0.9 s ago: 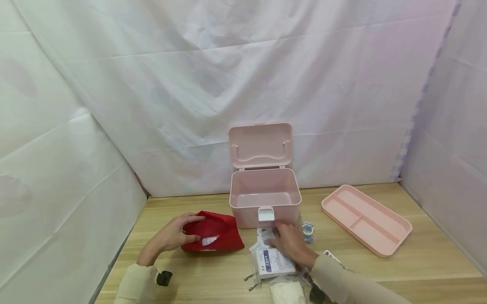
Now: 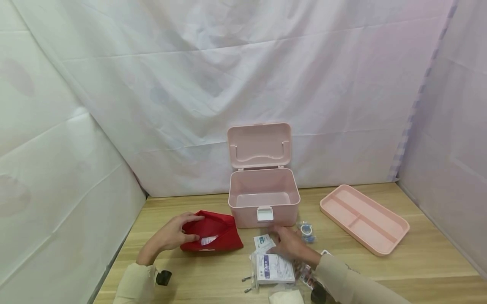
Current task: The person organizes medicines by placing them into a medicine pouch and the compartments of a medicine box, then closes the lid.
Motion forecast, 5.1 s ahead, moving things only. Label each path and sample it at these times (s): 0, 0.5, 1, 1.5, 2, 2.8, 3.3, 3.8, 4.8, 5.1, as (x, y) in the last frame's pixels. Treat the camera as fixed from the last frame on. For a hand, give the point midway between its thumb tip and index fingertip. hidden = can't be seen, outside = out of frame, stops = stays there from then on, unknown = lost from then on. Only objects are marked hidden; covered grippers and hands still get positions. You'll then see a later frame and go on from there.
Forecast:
small white wipe sachet with fine print: hidden (267, 246) (271, 245) (271, 238) (275, 237) (280, 231) (281, 233) (257, 227) (217, 219) (213, 223)
small white sachet with teal label: (263, 242) (260, 246) (262, 243) (266, 243) (269, 240) (274, 241) stops
right hand: (267, 244) (270, 248) (273, 243) (274, 240) (276, 235) (282, 229) (282, 231) (259, 225) (216, 216) (212, 221)

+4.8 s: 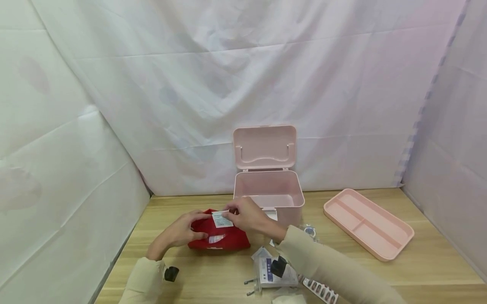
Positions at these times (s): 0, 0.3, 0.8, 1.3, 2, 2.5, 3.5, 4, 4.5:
small white wipe sachet with fine print: (222, 220) (218, 223) (217, 227) (217, 230) hidden hidden hidden hidden hidden
right hand: (221, 217) (217, 221) (216, 226) (217, 230) (221, 229) (254, 238) (282, 239) (279, 242) (278, 244)

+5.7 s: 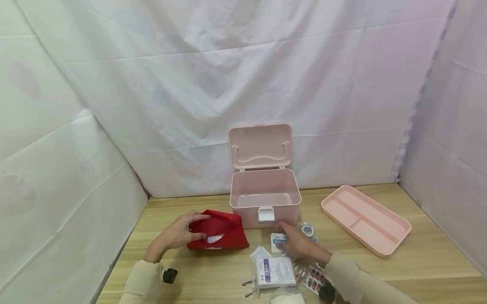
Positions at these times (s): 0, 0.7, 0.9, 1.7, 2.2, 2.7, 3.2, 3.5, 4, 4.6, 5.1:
small white sachet with teal label: (279, 242) (279, 237) (278, 238) (260, 233) (248, 228) (239, 219) (228, 220) (222, 217) (219, 219) (219, 219) (217, 224)
right hand: (277, 241) (277, 236) (276, 237) (256, 235) (245, 229) (236, 219) (225, 219) (219, 217) (216, 219) (215, 220) (214, 225)

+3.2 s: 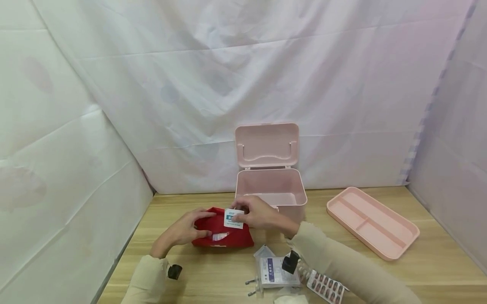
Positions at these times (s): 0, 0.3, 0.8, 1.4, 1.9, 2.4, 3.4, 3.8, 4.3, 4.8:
small white sachet with teal label: (234, 219) (227, 216) (224, 217) (224, 218) (222, 223) (221, 229) hidden hidden hidden hidden
right hand: (230, 218) (224, 215) (221, 217) (219, 219) (219, 223) (220, 232) (253, 234) (267, 239) (277, 252) (279, 266)

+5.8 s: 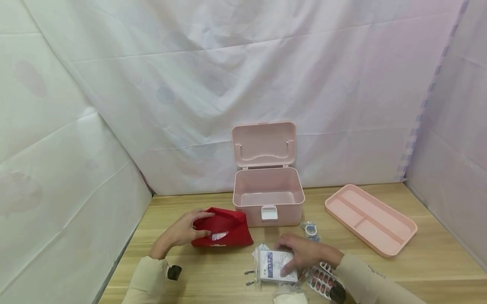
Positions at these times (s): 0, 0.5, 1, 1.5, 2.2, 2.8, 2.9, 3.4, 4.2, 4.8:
white dressing pack with blue stripe: (277, 266) (277, 256) (279, 253) (278, 254) (259, 230) (235, 206) (231, 203) (217, 208) (214, 225) (212, 228)
right hand: (278, 266) (278, 256) (279, 253) (277, 247) (261, 224) (237, 200) (234, 198) (220, 204) (217, 223) (215, 231)

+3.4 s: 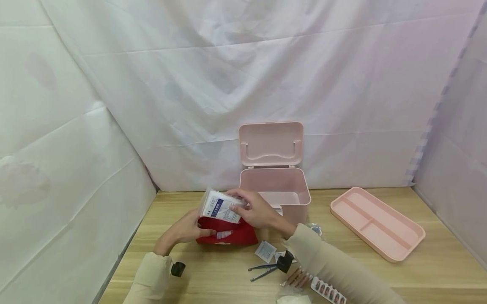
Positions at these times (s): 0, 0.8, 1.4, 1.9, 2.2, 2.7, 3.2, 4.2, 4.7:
white dressing pack with blue stripe: (223, 207) (219, 223) (217, 227) (214, 229) (214, 229) (212, 227) (213, 228) (223, 228) (223, 228)
right hand: (226, 203) (222, 222) (220, 229) (222, 232) (223, 231) (219, 231) (219, 232) (265, 236) (278, 245)

